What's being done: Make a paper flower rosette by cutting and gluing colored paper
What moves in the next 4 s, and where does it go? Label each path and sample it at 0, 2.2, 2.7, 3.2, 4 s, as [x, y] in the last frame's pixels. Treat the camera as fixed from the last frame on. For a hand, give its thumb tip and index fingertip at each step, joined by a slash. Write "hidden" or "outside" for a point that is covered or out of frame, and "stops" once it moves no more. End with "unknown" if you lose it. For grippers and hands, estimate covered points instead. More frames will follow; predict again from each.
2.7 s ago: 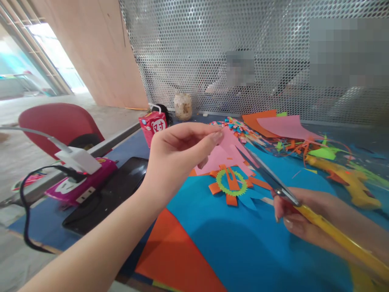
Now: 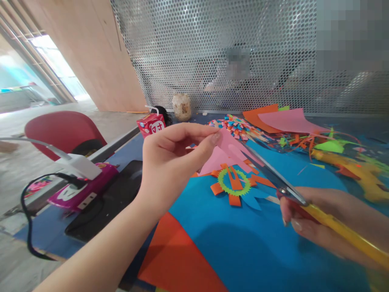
small pink paper cutout: [228, 149] [232, 153] stops
left hand: [220, 137]/[222, 135] [223, 144]/[228, 140] [226, 147]/[229, 143] stops

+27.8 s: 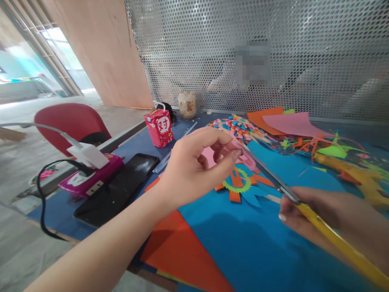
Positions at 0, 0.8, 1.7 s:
yellow-handled scissors: [298, 204] [307, 207] [316, 210]
right hand: [274, 209]/[288, 221] [279, 220]/[285, 222] [288, 214]/[284, 218]

